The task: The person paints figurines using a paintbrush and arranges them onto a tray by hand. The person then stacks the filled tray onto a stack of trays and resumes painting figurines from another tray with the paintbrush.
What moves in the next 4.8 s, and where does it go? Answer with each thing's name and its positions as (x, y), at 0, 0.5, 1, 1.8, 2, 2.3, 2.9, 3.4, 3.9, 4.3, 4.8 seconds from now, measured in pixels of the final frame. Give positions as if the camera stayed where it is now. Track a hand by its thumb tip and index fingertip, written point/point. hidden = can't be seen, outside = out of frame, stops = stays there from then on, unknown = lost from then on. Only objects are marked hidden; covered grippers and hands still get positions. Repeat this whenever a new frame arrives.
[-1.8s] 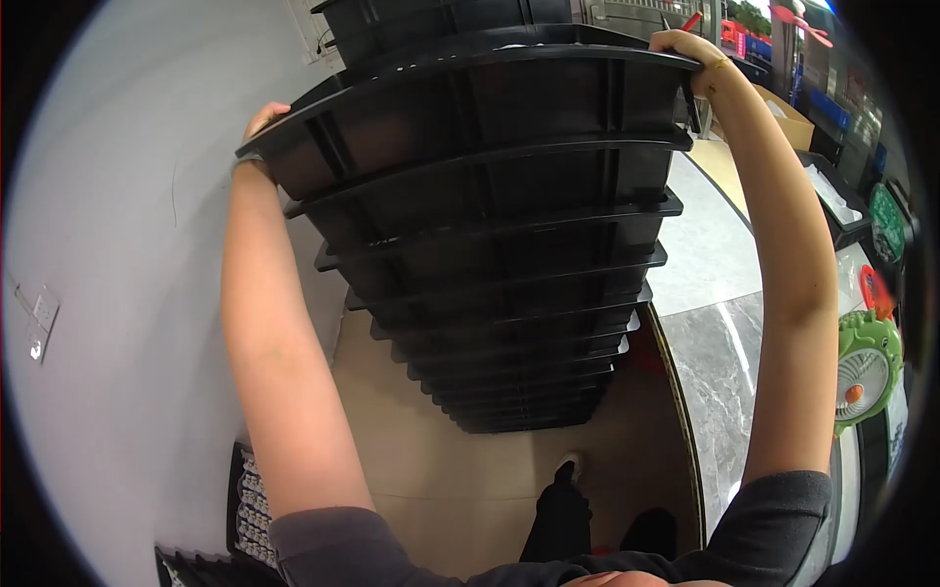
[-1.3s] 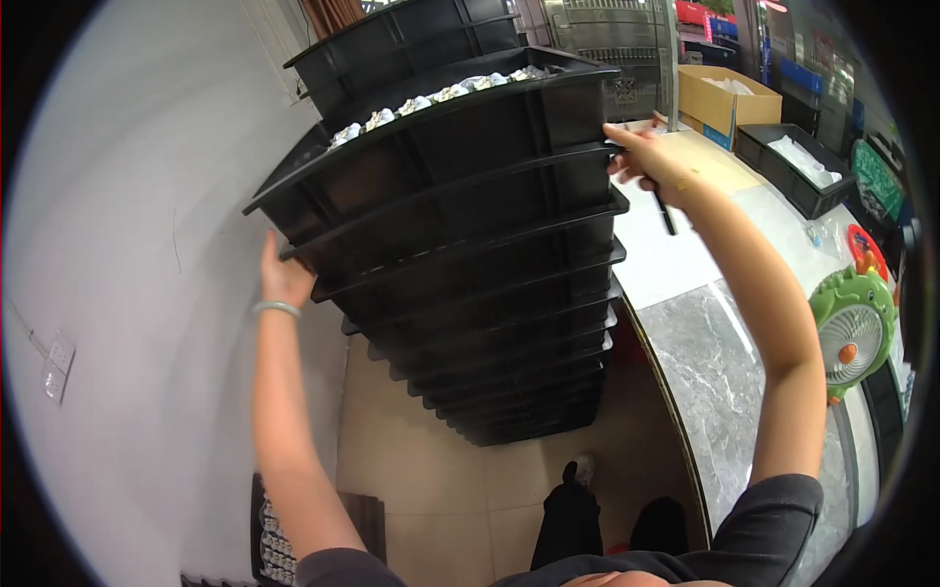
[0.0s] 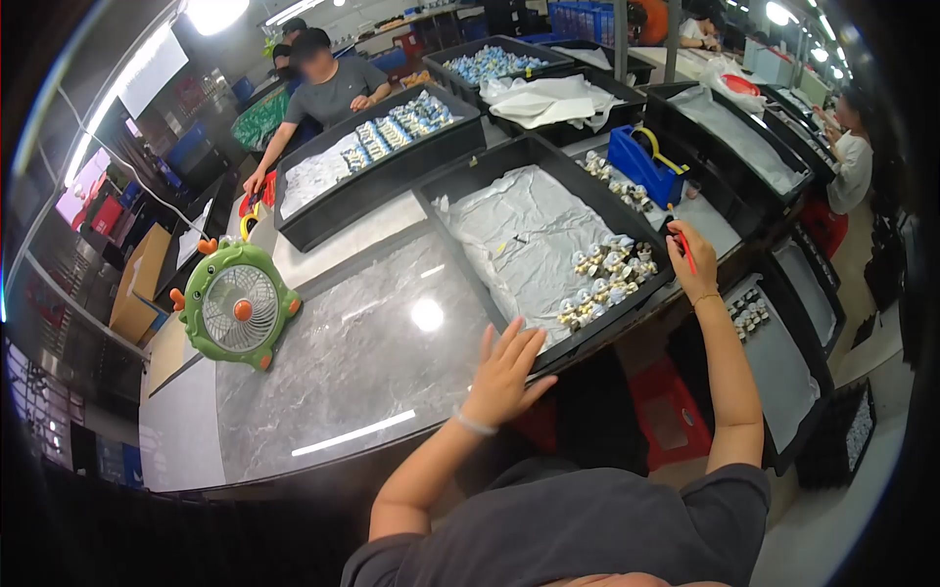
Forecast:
red paintbrush and black pen: (686, 249) (665, 318) (665, 320) (667, 321) (667, 320) (668, 319) (663, 310) stops
black tray lined with white paper: (543, 247) (513, 288) (515, 289) stops
blue-haired figurine: (583, 264) (583, 264) (566, 286) (586, 226) (577, 250) (563, 274) (474, 229) (457, 225) (442, 221) stops
blue-haired figurine: (598, 255) (598, 255) (598, 255) (598, 255) (598, 255) (598, 255) (598, 255) (598, 255) (594, 258) (606, 185) (606, 185)
left hand: (545, 378)/(533, 354) (493, 422)/(488, 400) (556, 307)/(545, 301) (556, 338)/(560, 244) (557, 336)/(573, 271) (561, 343)/(571, 289) (474, 256)/(469, 219) (446, 234)/(447, 223) (567, 308)/(566, 296) (555, 258)/(562, 235) (576, 320)/(572, 242)
right hand: (671, 237)/(672, 225) (648, 315)/(649, 295) (644, 322)/(649, 298) stops

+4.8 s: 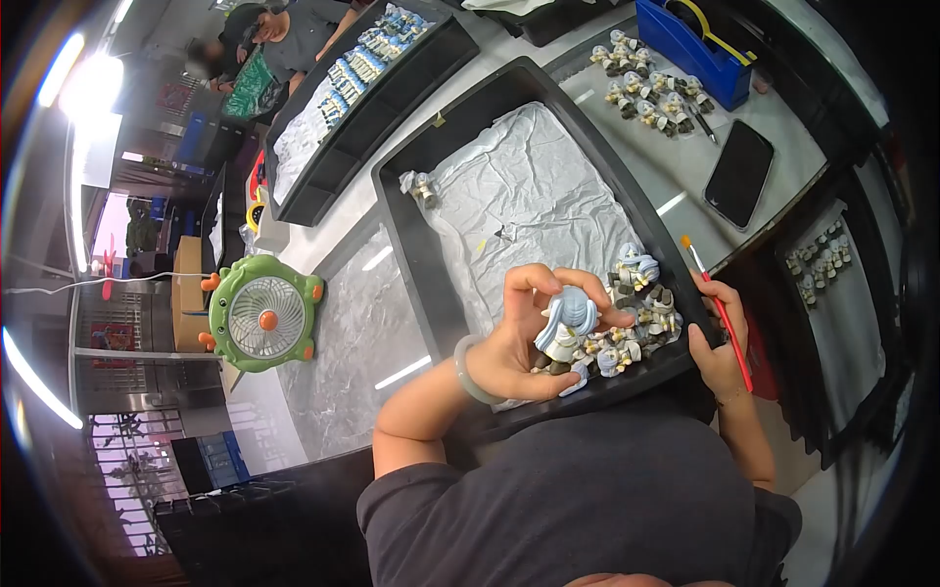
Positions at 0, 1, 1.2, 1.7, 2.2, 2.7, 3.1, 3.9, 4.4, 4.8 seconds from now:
blue-haired figurine: (566, 326) (567, 330) (576, 320) (453, 177) (450, 178) stops
blue-haired figurine: (627, 266) (627, 266) (627, 266) (627, 266) (627, 266) (633, 274) (599, 246) (581, 298) (597, 330) (598, 332)
left hand: (576, 380)/(561, 286) (600, 361)/(578, 299) (599, 353)/(589, 291) (452, 194)/(443, 157) (450, 186)/(442, 155) (639, 286)/(627, 265) (587, 246)/(603, 210) (520, 278)/(623, 274) (599, 360)/(620, 281) (599, 378)/(603, 295)

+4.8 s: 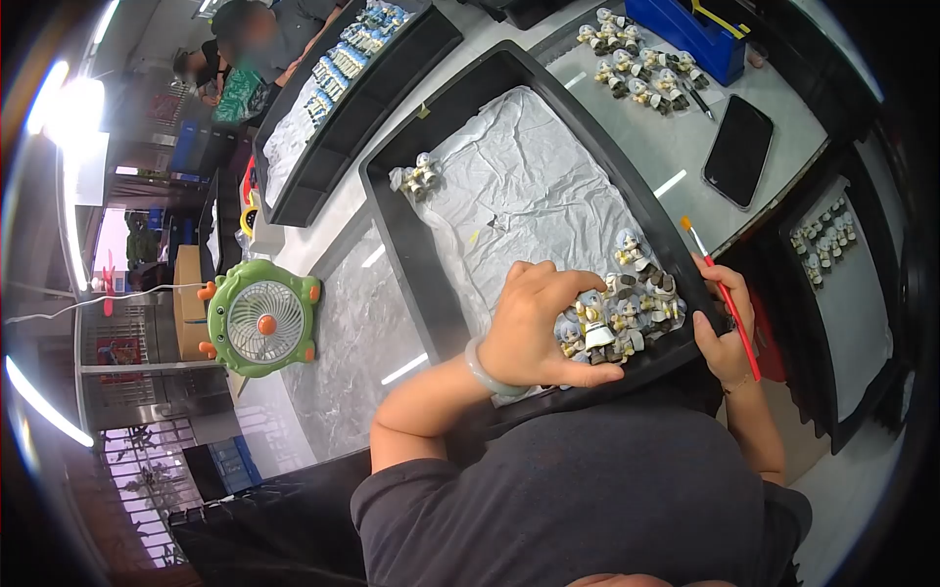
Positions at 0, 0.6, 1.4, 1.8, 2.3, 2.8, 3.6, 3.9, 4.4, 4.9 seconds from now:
blue-haired figurine: (595, 326) (579, 306) (580, 317) (579, 316) (447, 156) stops
blue-haired figurine: (632, 252) (632, 252) (632, 252) (632, 252) (632, 252) (632, 252) (609, 262) (614, 298) (617, 324) (614, 300)
left hand: (599, 373)/(600, 285) (520, 291)/(614, 282) (524, 355)/(607, 270) (542, 346)/(611, 268) (458, 171)/(441, 131) (491, 174)/(484, 134) (584, 303)/(601, 209) (603, 359)/(615, 257) (607, 363)/(635, 281) (606, 346)/(628, 262)

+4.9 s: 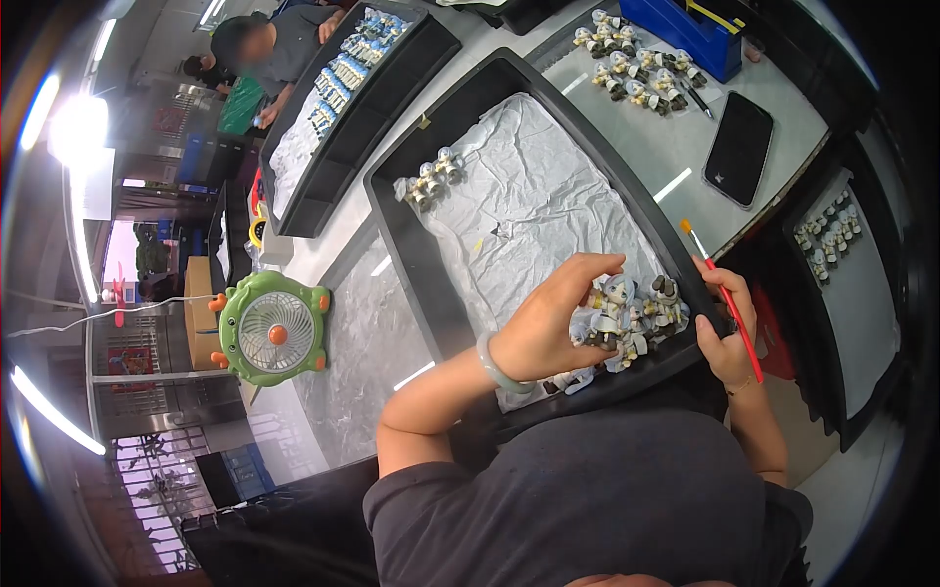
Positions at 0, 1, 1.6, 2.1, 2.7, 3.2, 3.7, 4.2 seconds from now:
blue-haired figurine: (608, 308) (610, 308) (466, 156) (474, 148) stops
blue-haired figurine: hidden hidden (623, 297) (628, 297) (629, 301) (629, 297) (633, 334) (621, 333)
left hand: (607, 351)/(625, 268) (618, 347)/(621, 273) (473, 168)/(458, 133) (624, 303)/(634, 270) (624, 315)/(629, 284) (600, 326)/(610, 266) (605, 386)/(624, 285) (612, 365)/(622, 292)

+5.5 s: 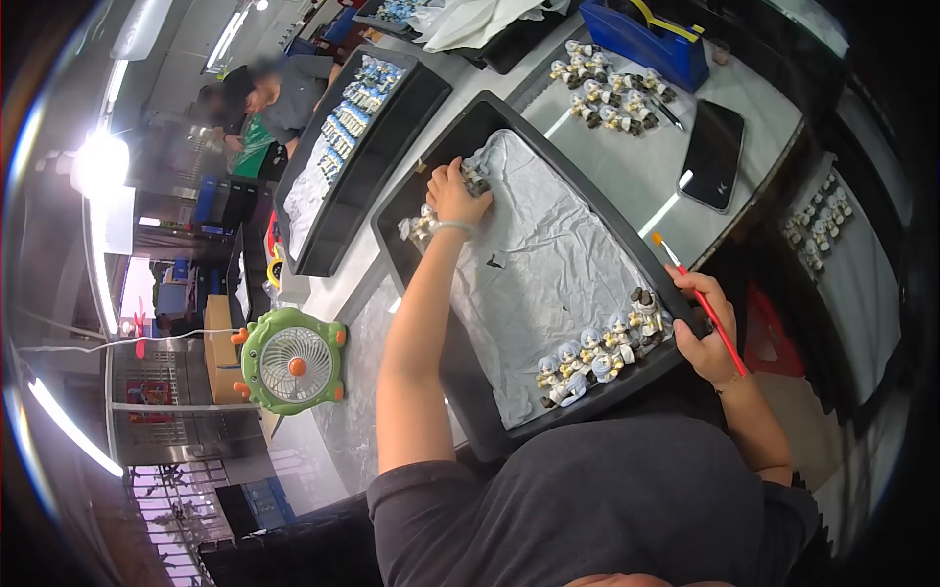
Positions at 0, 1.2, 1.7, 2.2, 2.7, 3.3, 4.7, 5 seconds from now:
blue-haired figurine: (643, 307) (578, 276) (575, 281) (561, 281) (558, 266) (501, 160) (492, 159) (490, 157)
left hand: (489, 193)/(467, 162) (555, 284)/(562, 269) (566, 306)/(586, 283) (535, 271)/(573, 310) (540, 263)/(571, 283) (509, 159)/(490, 170) (496, 179)/(480, 140) (541, 213)/(540, 188)

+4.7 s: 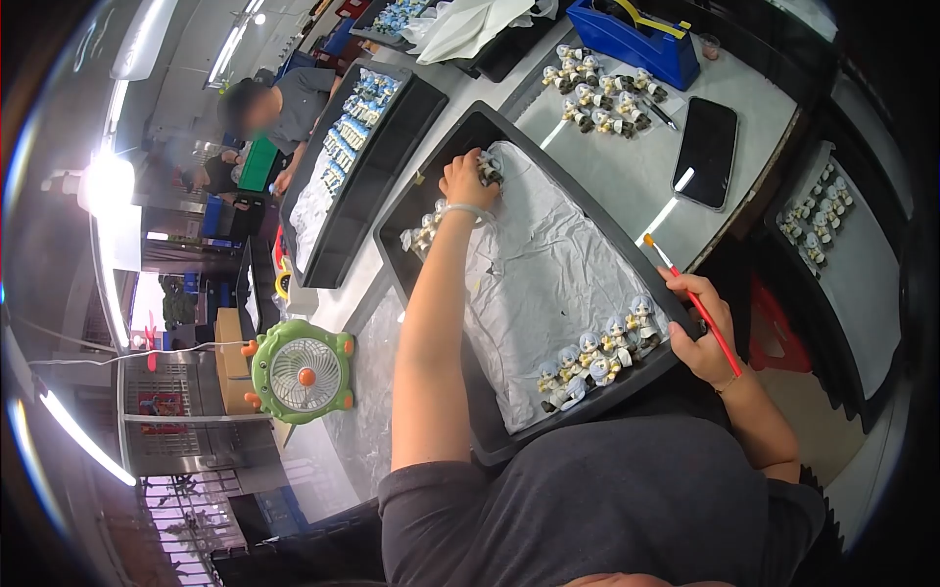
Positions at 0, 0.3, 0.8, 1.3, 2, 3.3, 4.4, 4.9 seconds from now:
blue-haired figurine: (601, 368) (601, 368) (609, 364) (559, 294) (573, 345) (574, 350) (523, 238) (502, 153)
left hand: (493, 188)/(476, 150) (537, 220)/(535, 195) (602, 377)/(607, 357) (545, 330)/(558, 280) (571, 386)/(580, 306) (574, 388)/(579, 307) (536, 245)/(529, 219) (511, 167)/(489, 133)

